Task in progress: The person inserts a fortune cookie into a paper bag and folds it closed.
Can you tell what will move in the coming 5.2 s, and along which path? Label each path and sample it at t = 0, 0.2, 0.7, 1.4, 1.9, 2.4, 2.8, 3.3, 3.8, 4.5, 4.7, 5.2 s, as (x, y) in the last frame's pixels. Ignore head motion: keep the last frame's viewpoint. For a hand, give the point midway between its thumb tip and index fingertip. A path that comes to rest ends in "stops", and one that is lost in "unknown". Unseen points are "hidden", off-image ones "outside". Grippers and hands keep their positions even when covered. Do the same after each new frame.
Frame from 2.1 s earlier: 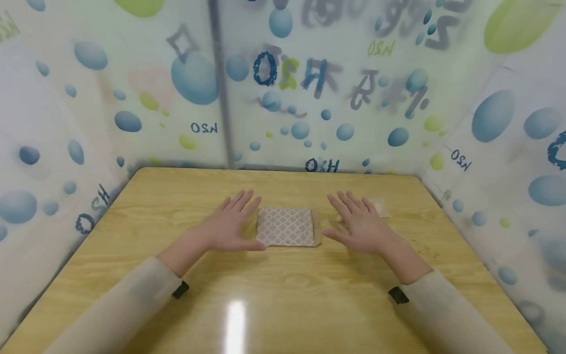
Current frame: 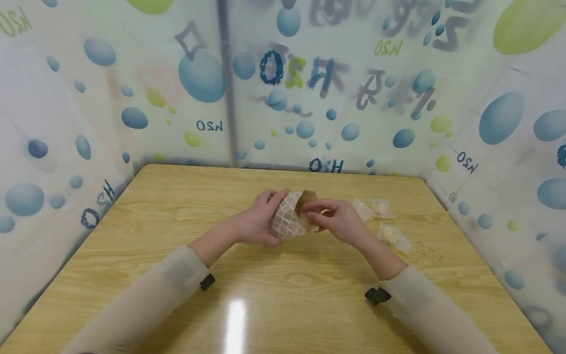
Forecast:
fortune cookie in clear wrapper: (393, 237) (393, 237) (393, 237) (393, 237) (393, 237) (393, 237) (391, 237) (387, 242) (364, 223) (325, 214) (319, 212) (313, 206)
left hand: (281, 216) (278, 216) (274, 220) stops
right hand: (302, 212) (304, 212) (305, 213) (305, 213) (352, 215) (386, 226) (384, 232) (377, 237) (358, 216) (322, 203) (315, 201) (310, 195)

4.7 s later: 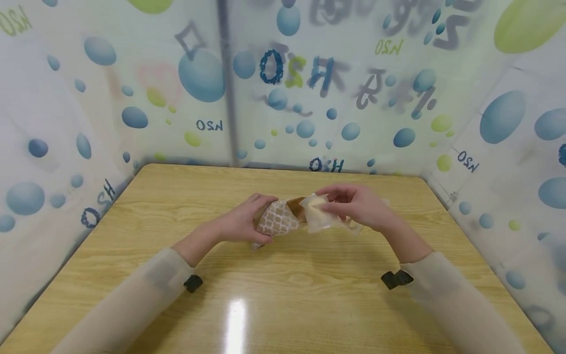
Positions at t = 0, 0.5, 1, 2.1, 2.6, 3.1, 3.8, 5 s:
fortune cookie in clear wrapper: (319, 211) (313, 205) (307, 206) (300, 205) (294, 204) (289, 202) stops
right hand: (315, 201) (310, 194) (304, 198) (303, 204) (298, 204) (324, 201) (370, 195) (385, 202)

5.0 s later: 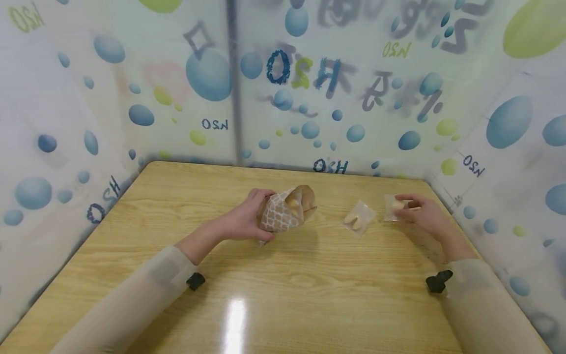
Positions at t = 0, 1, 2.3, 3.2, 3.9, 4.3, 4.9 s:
fortune cookie in clear wrapper: (396, 207) (342, 192) (307, 203) (302, 204) (299, 204) hidden hidden
right hand: (389, 205) (339, 188) (306, 201) (308, 203) (300, 205) (312, 204) (349, 211)

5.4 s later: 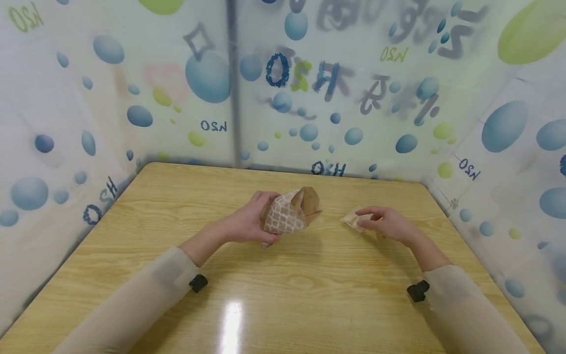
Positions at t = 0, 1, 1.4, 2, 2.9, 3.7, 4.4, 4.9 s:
fortune cookie in clear wrapper: (356, 220) (353, 222) (349, 219) (346, 203) (319, 213) (313, 214) stops
right hand: (352, 219) (344, 222) (342, 215) (344, 200) (316, 205) (307, 209) (319, 201) (313, 206)

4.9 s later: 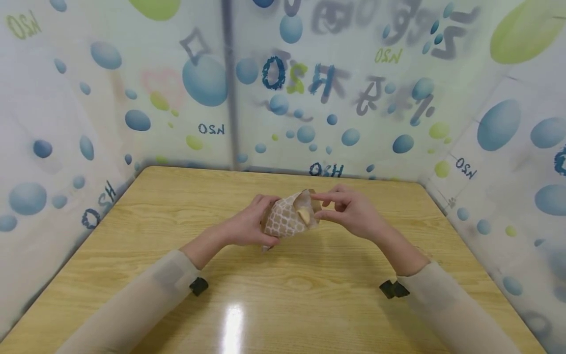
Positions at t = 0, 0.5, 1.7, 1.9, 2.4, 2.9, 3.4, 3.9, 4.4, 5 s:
patterned brown paper bag: (289, 216) (288, 216) (289, 217) (288, 218) (289, 219) (287, 214) (286, 212) (293, 209) (301, 215) (297, 215)
left hand: (276, 220) (275, 221) (275, 221) (275, 222) (276, 223) (273, 220) (271, 218) (281, 218) (282, 209) (285, 204)
right hand: (310, 207) (308, 207) (302, 213) (300, 215) (296, 219) (305, 215) (311, 217) (302, 208) (307, 209) (309, 209)

